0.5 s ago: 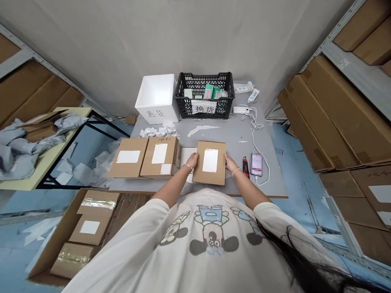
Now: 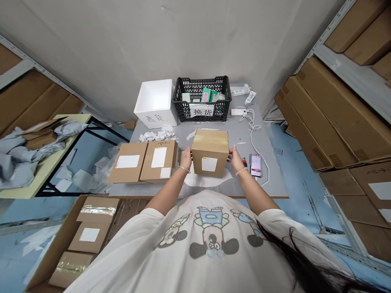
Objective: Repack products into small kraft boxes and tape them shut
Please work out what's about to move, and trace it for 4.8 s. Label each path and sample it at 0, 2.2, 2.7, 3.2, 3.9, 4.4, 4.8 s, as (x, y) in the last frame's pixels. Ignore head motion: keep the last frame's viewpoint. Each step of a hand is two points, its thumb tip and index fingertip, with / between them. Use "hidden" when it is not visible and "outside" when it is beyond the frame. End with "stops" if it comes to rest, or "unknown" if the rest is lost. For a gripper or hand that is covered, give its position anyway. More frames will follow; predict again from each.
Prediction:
small taped kraft box: (210, 151) (213, 161) (205, 159) (205, 159) (207, 163) (210, 164) (211, 164)
left hand: (190, 148)/(195, 150) (188, 162)/(190, 168) (188, 158)/(184, 160) unknown

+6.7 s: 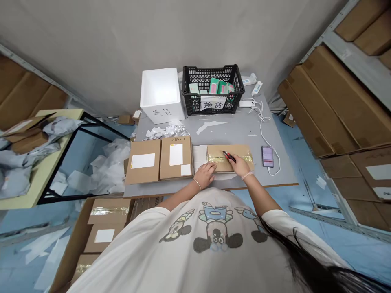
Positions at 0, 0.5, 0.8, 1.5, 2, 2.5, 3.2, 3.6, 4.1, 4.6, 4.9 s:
red and black utility knife: (232, 159) (262, 167) (262, 167) (261, 158) (260, 156) (261, 158) (262, 163) (263, 168) (262, 166) (266, 171) (265, 169)
left hand: (214, 177)/(217, 167) (238, 174)/(235, 154) (244, 174)/(246, 147) (244, 173)/(247, 146) (244, 173)/(247, 146) (244, 173)/(243, 147) stops
right hand: (230, 160)/(229, 159) (257, 160)/(256, 164) (255, 161)/(253, 166) (252, 154)/(251, 158) (252, 153)/(251, 156) (253, 158)/(253, 160) (255, 162)/(254, 165) (255, 164)/(254, 169) (253, 162)/(253, 167) (255, 166)/(256, 171) (255, 165)/(256, 171)

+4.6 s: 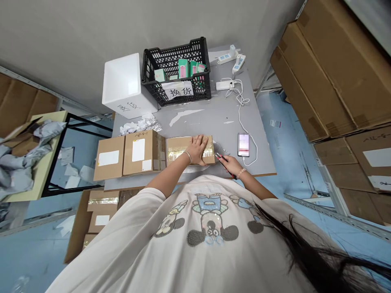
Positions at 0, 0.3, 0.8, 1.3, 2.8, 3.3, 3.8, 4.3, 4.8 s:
red and black utility knife: (225, 164) (225, 162) (222, 153) (222, 150) (227, 152) (227, 155) (227, 155) (227, 156) (226, 158)
right hand: (219, 159)/(221, 164) (219, 158)/(222, 163) (218, 150)/(220, 156) (216, 147)/(220, 151) (228, 151)/(225, 150) (226, 155)/(222, 152) stops

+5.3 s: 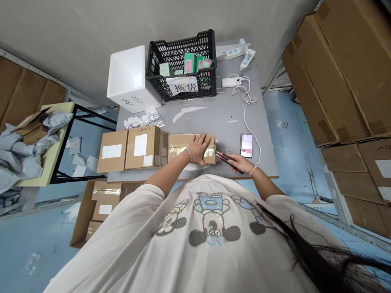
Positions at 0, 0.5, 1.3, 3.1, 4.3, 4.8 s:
small taped kraft box: (192, 150) (192, 150) (194, 150) (197, 150) (186, 138) (189, 138)
red and black utility knife: (230, 162) (233, 167) (198, 148) (195, 167) (196, 124) (184, 124)
left hand: (206, 166)/(210, 138) (207, 166)/(210, 138) (181, 156)/(172, 142) (184, 138)/(186, 136) (179, 140)/(175, 132) (182, 132)/(179, 122)
right hand: (226, 162)/(222, 159) (231, 167)/(226, 165) (200, 152)/(199, 148) (192, 166)/(195, 162) (195, 129)/(199, 127) (183, 130)/(182, 118)

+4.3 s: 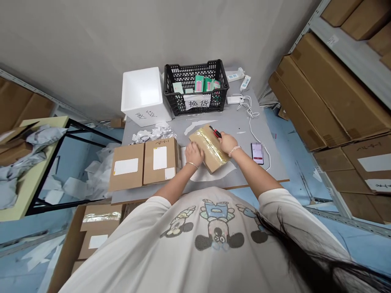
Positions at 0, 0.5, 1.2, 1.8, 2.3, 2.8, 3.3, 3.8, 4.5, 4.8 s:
red and black utility knife: (218, 134) (205, 135) (206, 139) (206, 141) (207, 142) (207, 138) (206, 138) stops
left hand: (202, 151)/(196, 143) (202, 143)/(198, 134) (202, 142)/(198, 133) (202, 142)/(198, 134) (202, 143)/(198, 134) (202, 141)/(195, 132) (198, 134)/(198, 132) stops
right hand: (218, 139)/(220, 138) (205, 140)/(203, 130) (205, 142)/(203, 133) (204, 143)/(204, 136) (208, 147)/(205, 138) (209, 143)/(208, 132) (208, 142)/(206, 131) (207, 142)/(204, 132) stops

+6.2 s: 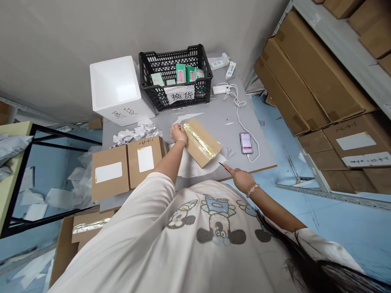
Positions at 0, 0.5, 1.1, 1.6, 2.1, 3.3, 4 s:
small taped kraft box: (201, 142) (199, 143) (201, 149) (205, 150) stops
red and black utility knife: (229, 169) (225, 164) (230, 141) (235, 157) (240, 157) (235, 148) (233, 146)
left hand: (181, 127)/(182, 127) (182, 127)/(181, 131) (189, 156)/(182, 160) (223, 161)/(216, 136) (223, 162)/(223, 134) (223, 162)/(220, 135) (223, 162)/(219, 135)
right hand: (236, 177)/(226, 165) (225, 161)/(223, 162) (229, 139)/(228, 140) (234, 153)/(234, 154) (235, 151)/(235, 154) (232, 145)/(230, 147) (231, 144)/(229, 145)

